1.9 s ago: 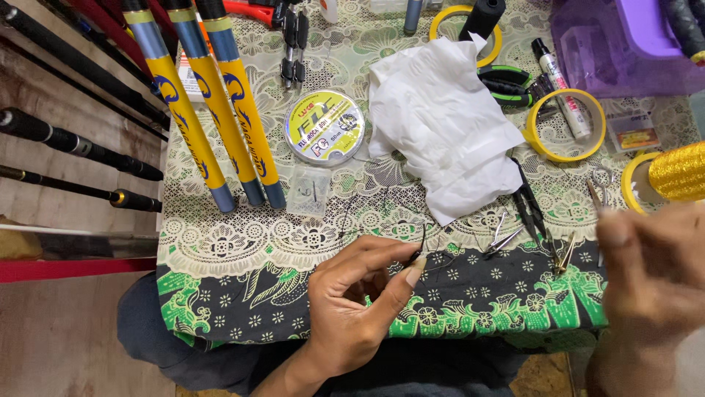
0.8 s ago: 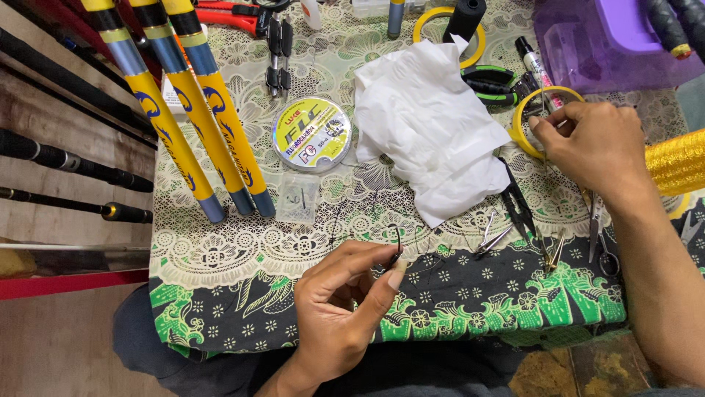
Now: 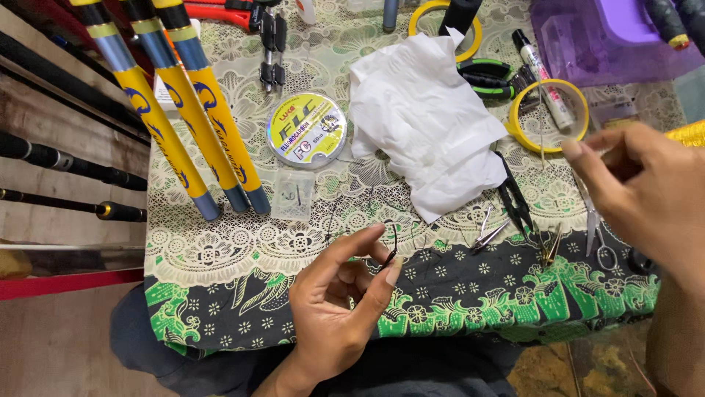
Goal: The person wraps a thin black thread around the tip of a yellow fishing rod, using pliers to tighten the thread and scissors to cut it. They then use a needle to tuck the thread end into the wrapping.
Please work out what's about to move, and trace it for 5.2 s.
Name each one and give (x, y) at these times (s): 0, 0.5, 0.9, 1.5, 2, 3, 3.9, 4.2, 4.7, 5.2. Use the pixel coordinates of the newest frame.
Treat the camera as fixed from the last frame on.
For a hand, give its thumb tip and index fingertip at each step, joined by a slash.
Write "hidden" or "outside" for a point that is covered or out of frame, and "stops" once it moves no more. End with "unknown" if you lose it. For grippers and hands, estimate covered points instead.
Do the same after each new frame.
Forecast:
black thread-wrapped hook: (392, 253) (404, 256) (402, 256) (400, 263) (400, 263) (402, 264) (403, 261) (401, 259) (405, 258) (407, 263)
gold nail clipper: (548, 248) (557, 242) (553, 258) (506, 285) (418, 293) (412, 277) (500, 277) (534, 247) (552, 232) (558, 233)
left hand: (395, 270)/(383, 233) (399, 275)/(395, 259) (396, 275)/(391, 256) (400, 279)/(389, 250) (403, 277)/(399, 252) (405, 276)/(402, 257) (404, 276)/(387, 240) (401, 274)/(385, 241) (405, 277)/(397, 250) (412, 281)/(406, 254)
right hand: (569, 146)/(585, 154) (541, 252)/(556, 246) (556, 282)/(552, 284) (520, 313)/(510, 274) (457, 308)/(424, 250) (456, 289)/(417, 256) (514, 296)/(495, 225) (535, 277)/(538, 264) (545, 243)/(567, 250) (527, 246)/(539, 251)

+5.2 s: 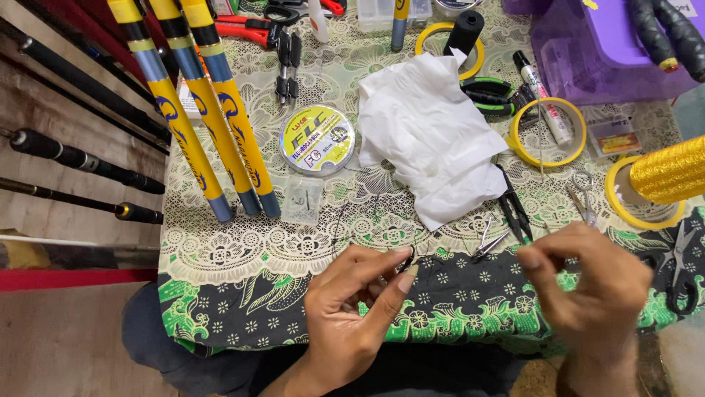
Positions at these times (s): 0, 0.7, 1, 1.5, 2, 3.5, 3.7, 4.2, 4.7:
black thread-wrapped hook: (408, 260) (413, 253) (417, 252) (420, 254) (416, 255) (423, 256) stops
left hand: (412, 277)/(406, 251) (418, 270)/(410, 255) (422, 269)/(413, 254) (420, 275)/(418, 247) (412, 271)/(408, 269) (419, 280)/(416, 265) (419, 277)/(410, 270) (412, 274)/(424, 273) (418, 275)/(422, 272)
right hand: (521, 248)/(533, 254) (443, 274)/(435, 254) (455, 265)/(448, 259) (458, 261)/(455, 264) (466, 257)/(464, 263) (457, 262)/(456, 260) stops

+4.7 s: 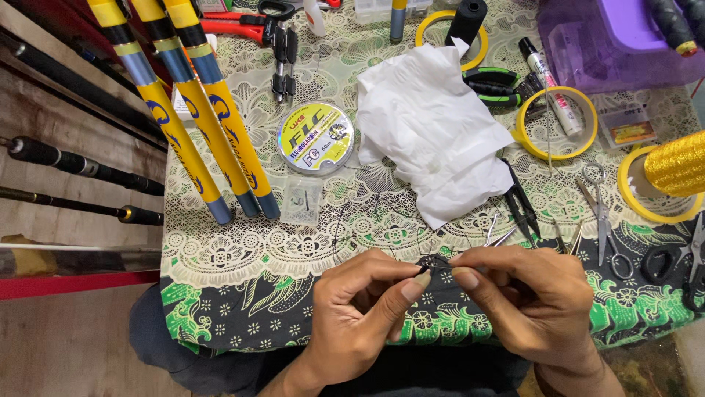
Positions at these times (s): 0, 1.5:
left hand: (417, 282)/(422, 278) (442, 280)/(437, 272)

